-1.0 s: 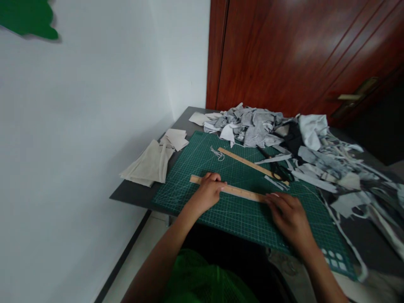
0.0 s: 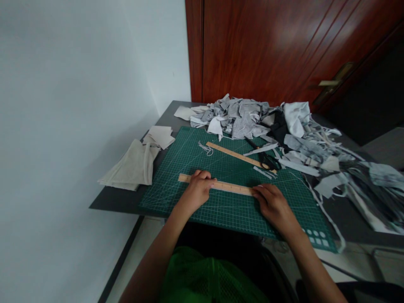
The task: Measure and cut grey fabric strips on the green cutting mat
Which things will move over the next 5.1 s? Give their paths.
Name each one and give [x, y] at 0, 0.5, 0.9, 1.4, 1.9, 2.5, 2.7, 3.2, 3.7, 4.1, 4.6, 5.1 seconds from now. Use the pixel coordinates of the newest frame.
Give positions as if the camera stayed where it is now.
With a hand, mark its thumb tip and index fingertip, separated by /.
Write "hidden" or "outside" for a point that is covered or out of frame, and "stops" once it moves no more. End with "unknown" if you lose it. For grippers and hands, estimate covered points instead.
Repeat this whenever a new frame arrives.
left hand: [212, 183]/[218, 186] [211, 185]/[220, 185] [211, 186]/[220, 185] [209, 185]/[219, 187] [204, 185]/[215, 189] [205, 185]/[214, 189] [205, 186]/[214, 190] [209, 187]/[211, 193] [211, 188]/[212, 195] [210, 188]/[211, 195] [210, 189]/[210, 196] [210, 190]/[208, 197]

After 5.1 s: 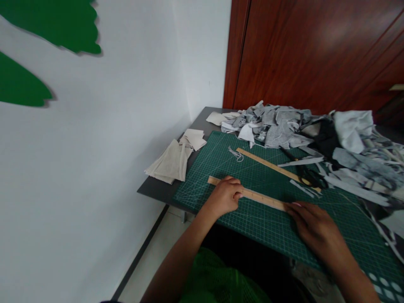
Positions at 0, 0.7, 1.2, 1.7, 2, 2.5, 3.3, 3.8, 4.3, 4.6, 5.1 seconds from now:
pink tailor's chalk: [297, 204] hidden hidden hidden hidden hidden hidden hidden hidden hidden [335, 202]
left hand: [240, 193]/[238, 200] [239, 190]/[244, 197] [240, 188]/[246, 193] [240, 188]/[246, 193] [240, 188]/[246, 193] [240, 188]/[246, 193] [233, 186]/[247, 191] [236, 191]/[249, 195] [237, 192]/[250, 193] [251, 198]/[250, 197] [274, 217]/[254, 194]
right hand: [293, 215]/[285, 206] [303, 206]/[294, 202] [321, 215]/[313, 207] [316, 213]/[308, 208] [315, 214]/[309, 209] [317, 213]/[309, 207] [301, 211]/[291, 209] [300, 213]/[291, 211] [307, 212]/[293, 208] [311, 210]/[299, 200] [329, 200]/[328, 200]

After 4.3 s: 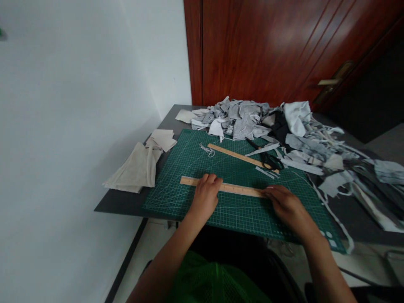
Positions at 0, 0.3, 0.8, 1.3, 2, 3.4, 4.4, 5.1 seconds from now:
pink tailor's chalk: hidden hidden [288, 182] [277, 190] [274, 188] stops
left hand: [210, 190]/[222, 188] [224, 193]/[223, 191] [244, 206]/[226, 188] [244, 205]/[227, 188] [247, 207]/[227, 189] [249, 211]/[227, 189] stops
right hand: [270, 195]/[259, 193] [273, 192]/[263, 185] [284, 181]/[284, 181] [278, 188]/[274, 187] [276, 188]/[273, 190] [276, 191]/[271, 192] [278, 190]/[276, 193] [275, 190]/[271, 193]

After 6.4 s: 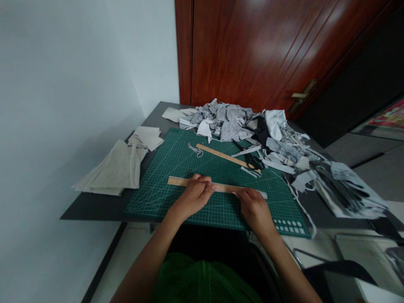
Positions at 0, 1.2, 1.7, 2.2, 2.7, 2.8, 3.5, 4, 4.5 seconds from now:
pink tailor's chalk: [235, 194] [234, 194] [225, 193] [223, 193] hidden hidden hidden hidden [226, 189]
left hand: [215, 184]/[211, 196] [213, 181]/[213, 192] [212, 180]/[213, 191] [212, 180]/[212, 192] [211, 180]/[211, 192] [210, 179]/[211, 192] [210, 179]/[212, 191] [211, 179]/[213, 192] [207, 178]/[214, 187]
right hand: [240, 196]/[234, 195] [238, 196]/[233, 198] [230, 195]/[225, 198] [226, 194]/[224, 198] [220, 194]/[215, 196] [218, 193]/[211, 194] [224, 194]/[216, 194] [246, 198]/[236, 197] [227, 192]/[224, 191]

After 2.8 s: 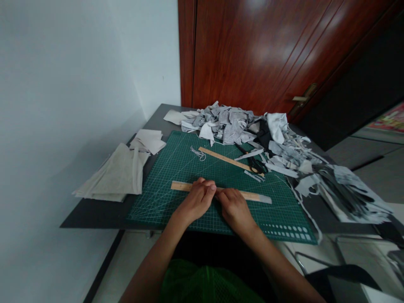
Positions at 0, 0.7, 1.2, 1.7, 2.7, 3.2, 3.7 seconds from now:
pink tailor's chalk: hidden hidden hidden [231, 194] [220, 197] hidden hidden
left hand: [216, 184]/[216, 197] [216, 184]/[217, 197] [216, 185]/[218, 197] [212, 183]/[218, 192] [205, 180]/[215, 184] stops
right hand: [223, 198]/[215, 199] [229, 199]/[221, 198] [251, 203]/[240, 202] [232, 196]/[229, 196] [225, 197]/[220, 201] [217, 196]/[212, 197] [209, 197]/[201, 193]

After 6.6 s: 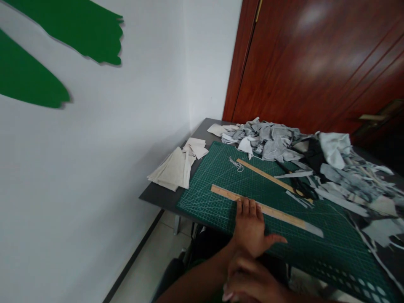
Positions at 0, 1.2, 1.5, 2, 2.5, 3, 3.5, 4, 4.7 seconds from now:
pink tailor's chalk: [227, 294] [213, 182] [213, 182] [212, 181] [215, 184] [220, 185] [211, 182] [224, 187] [241, 191]
right hand: [231, 292]/[221, 294] [213, 182]/[212, 185] [214, 181]/[211, 184] [214, 183]/[211, 186] [219, 186]/[216, 191] [223, 187]/[220, 190] [215, 183]/[211, 187] [228, 188]/[226, 193] [241, 191]/[243, 197]

